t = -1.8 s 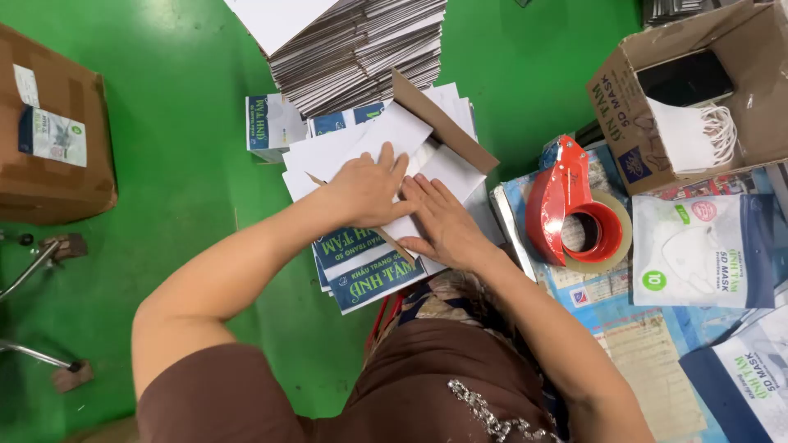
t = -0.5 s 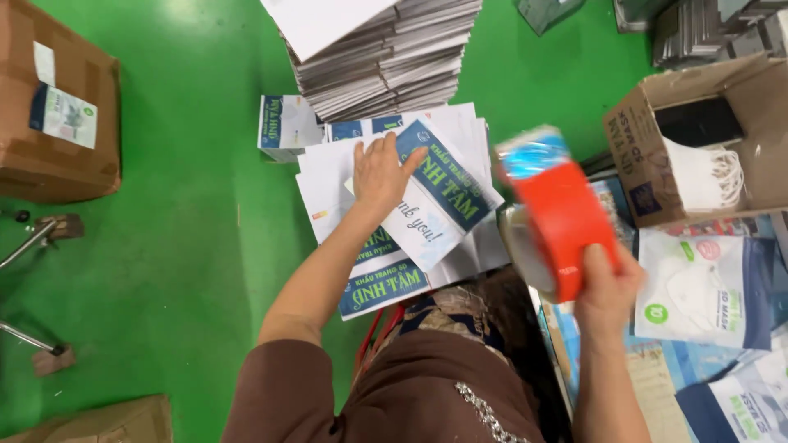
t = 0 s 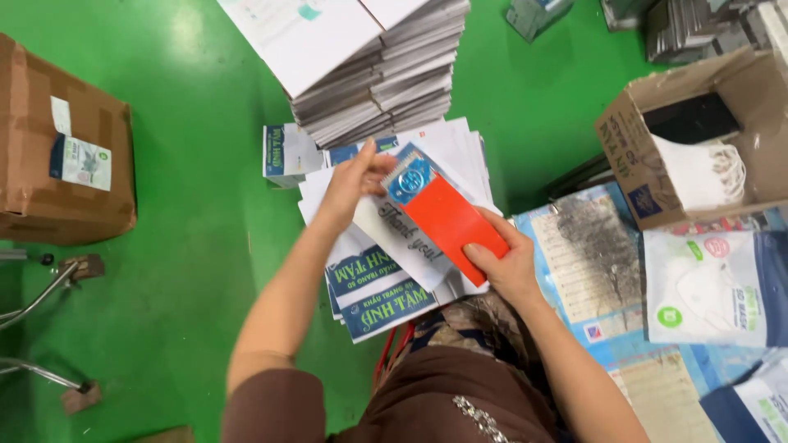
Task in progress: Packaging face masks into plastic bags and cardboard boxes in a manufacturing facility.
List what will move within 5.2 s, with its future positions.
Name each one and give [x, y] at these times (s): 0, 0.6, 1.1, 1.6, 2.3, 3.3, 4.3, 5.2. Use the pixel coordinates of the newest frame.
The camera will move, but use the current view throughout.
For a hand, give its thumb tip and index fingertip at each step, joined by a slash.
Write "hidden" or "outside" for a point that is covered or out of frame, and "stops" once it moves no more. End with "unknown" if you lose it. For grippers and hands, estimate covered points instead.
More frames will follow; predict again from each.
white and blue mask carton: [406, 221] [399, 210] [428, 229] [430, 240] [435, 253] [419, 228] [346, 208] outside
red tape dispenser: [446, 217] [458, 222] [476, 220] [483, 237] [491, 240] [459, 253] [503, 243] [553, 227]
left hand: [372, 150]/[387, 156] [339, 144]/[347, 148] [414, 179]/[420, 173] [439, 181]/[443, 194] [446, 190]/[451, 199] [413, 181]/[398, 175] [290, 225]/[318, 219] [574, 242]/[587, 237]
right hand: [467, 246]/[474, 213] [488, 240]/[493, 215] [504, 239]/[511, 213] [513, 258]/[518, 231] [521, 256]/[529, 231] [470, 241]/[482, 228] [503, 276]/[529, 237] outside

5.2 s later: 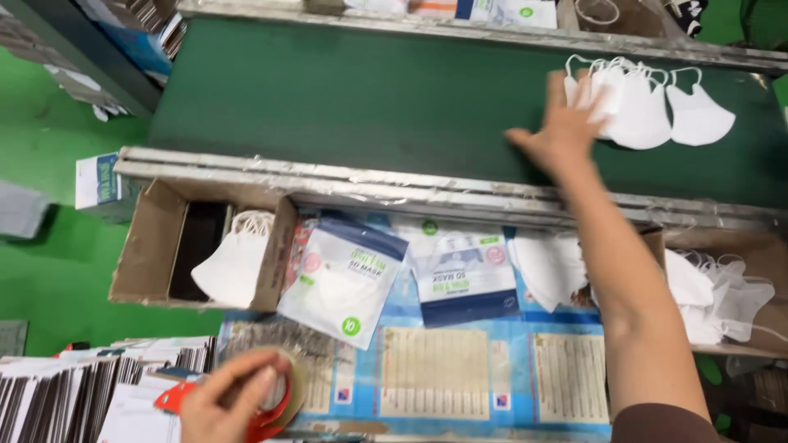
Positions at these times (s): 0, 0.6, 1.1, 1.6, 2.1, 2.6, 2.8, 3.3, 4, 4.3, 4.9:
red tape dispenser: [240, 400] [217, 408] stops
bunch of white masks: [625, 108] [438, 310] [483, 374] [457, 422] [529, 349] [528, 349] [511, 327] [537, 374] hidden hidden hidden
plastic 5D mask bag: [464, 277] [464, 277] [464, 277] [464, 277] [453, 276] [462, 275] [447, 278] [464, 317] [504, 436] [505, 437] [466, 416]
left hand: [267, 377]/[272, 356] [434, 328]/[432, 296] [373, 333]/[439, 339] [451, 427]/[460, 397] [446, 317]/[449, 310] [457, 316]/[457, 313] [468, 330]/[466, 326] [479, 377]/[477, 361] [509, 440]/[515, 407] [510, 430]/[503, 420] [450, 391]/[433, 351]
right hand: [510, 138]/[563, 72] [466, 334]/[457, 289] [500, 392]/[505, 351] [450, 402]/[458, 360] [505, 352]/[494, 337] [500, 355]/[503, 331] [484, 335]/[482, 317] [489, 363]/[485, 348] [501, 423]/[498, 414] [504, 427]/[506, 415] [523, 395]/[518, 393]

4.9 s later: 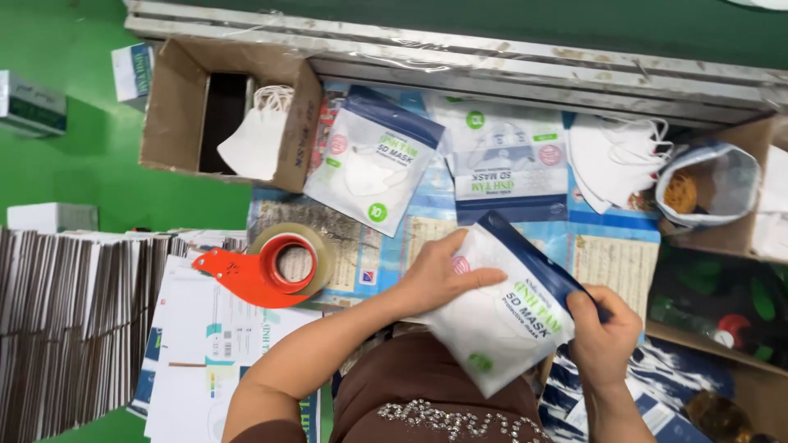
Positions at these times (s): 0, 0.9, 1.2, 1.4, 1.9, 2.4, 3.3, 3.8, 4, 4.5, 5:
bunch of white masks: hidden outside outside outside [512, 223] [512, 277] [595, 261] [586, 236] [573, 274] hidden hidden
plastic 5D mask bag: [505, 305] [365, 154] [363, 150] [359, 158] stops
plastic 5D mask bag: [510, 160] [510, 160] [510, 160] [510, 160] [510, 160] [510, 160] [509, 170] [504, 167] [517, 187] [517, 270] [547, 340]
left hand: [492, 275]/[480, 239] [420, 182]/[419, 146] [435, 212]/[425, 172] [426, 224]/[413, 190] [487, 242]/[487, 220] [442, 305]/[478, 268] [497, 221]/[502, 215] [526, 238]/[524, 232] [524, 217]/[520, 216] [556, 330]/[561, 318] [550, 338]/[549, 319]
right hand: [571, 297]/[565, 294] [530, 313]/[517, 260] outside outside [505, 279]/[521, 199] [518, 319]/[531, 274] [562, 260]/[551, 248] [544, 242]/[547, 225] [550, 263]/[548, 244] [534, 314]/[546, 284] [555, 330]/[554, 325]

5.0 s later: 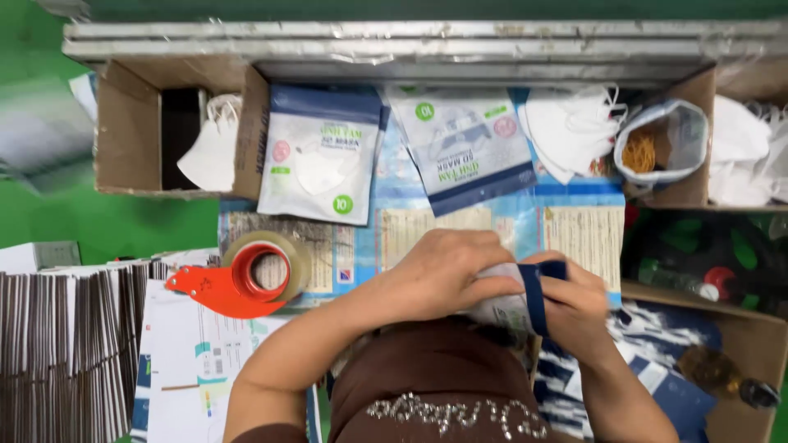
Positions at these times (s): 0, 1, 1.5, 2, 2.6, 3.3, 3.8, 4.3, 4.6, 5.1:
bunch of white masks: hidden outside outside [461, 214] [484, 238] [485, 303] [563, 225] [519, 208] [563, 258] hidden
plastic 5D mask bag: [515, 295] [398, 192] [313, 131] [306, 147] stops
plastic 5D mask bag: [465, 148] [465, 148] [465, 148] [465, 148] [465, 148] [465, 148] [455, 146] [450, 145] [475, 176] [498, 261]
left hand: [511, 290]/[509, 273] [374, 163]/[335, 135] [306, 126]/[292, 99] [459, 245]/[459, 200] [433, 273]/[457, 227] [465, 289]/[480, 272] [470, 204]/[470, 201] [456, 178]/[456, 172] [490, 242]/[491, 220] [549, 321]/[554, 273]
right hand: [524, 285]/[522, 281] [474, 177]/[474, 183] outside [454, 266]/[469, 188] [494, 282]/[503, 247] [484, 287]/[487, 238] [521, 235]/[520, 215] [485, 221]/[489, 205] [500, 241]/[507, 218] [519, 274]/[506, 248]

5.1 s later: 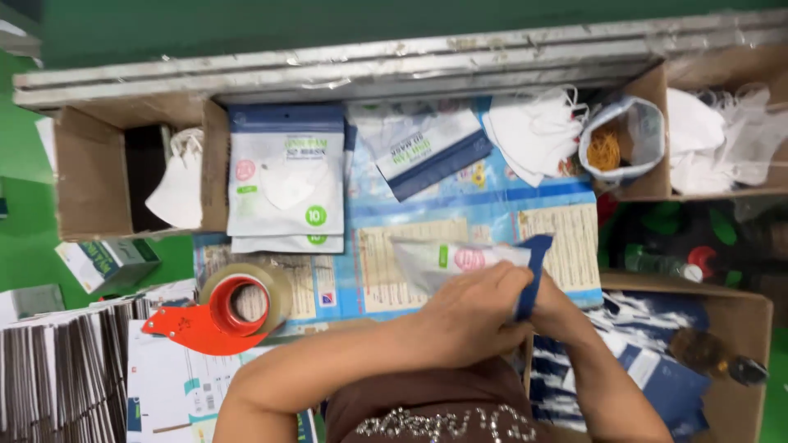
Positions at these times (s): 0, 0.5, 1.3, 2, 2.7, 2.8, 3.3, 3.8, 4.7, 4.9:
bunch of white masks: hidden hidden outside outside [444, 208] [429, 213] [446, 256] [522, 208] [532, 226] [519, 284]
plastic 5D mask bag: [480, 268] [501, 303] [461, 278] [284, 175] stops
plastic 5D mask bag: [425, 150] [425, 150] [425, 150] [425, 150] [425, 150] [425, 150] [425, 150] [433, 146] [434, 178] [442, 211]
left hand: [533, 323]/[532, 277] [501, 287]/[501, 278] [443, 253]/[437, 248] [267, 166]/[242, 144] [437, 233]/[430, 200] [438, 248]/[429, 212] [443, 265]/[447, 236] [429, 176]/[435, 154] [469, 241]/[470, 231] [483, 258]/[473, 229]
right hand: [503, 277]/[488, 253] [510, 287]/[510, 274] [505, 301]/[510, 295] outside [440, 245]/[448, 188] [452, 254]/[458, 218] [465, 266]/[466, 234] [495, 219]/[488, 205] [497, 232]/[492, 211] [484, 264]/[488, 240]

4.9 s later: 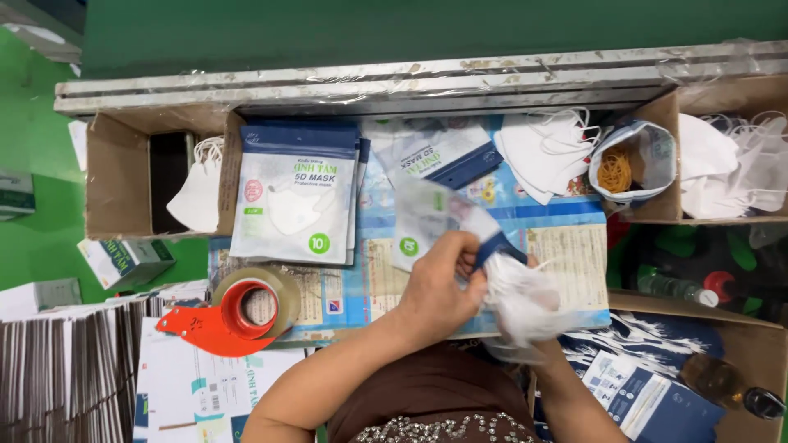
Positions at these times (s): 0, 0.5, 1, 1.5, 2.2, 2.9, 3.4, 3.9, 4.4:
plastic 5D mask bag: [449, 228] [501, 296] [501, 315] [447, 293] [288, 197] [289, 188] stops
pile of empty mask bags: [437, 158] [437, 158] [437, 158] [437, 158] [436, 175] [423, 188] [442, 166] [421, 168] [422, 173]
left hand: [487, 276]/[478, 248] [536, 348]/[531, 295] [499, 303]/[485, 295] [414, 278]/[405, 256] [277, 174]/[243, 145] [460, 243]/[428, 180] [441, 207]/[403, 163] [374, 160]/[360, 137] [456, 243]/[436, 198]
right hand: [490, 280]/[494, 257] [521, 311]/[520, 313] [510, 300]/[507, 282] [495, 319]/[494, 310] [426, 228]/[429, 193] [457, 196]/[457, 178] [455, 217]/[462, 195] [443, 239]/[449, 215] [467, 197]/[474, 169]

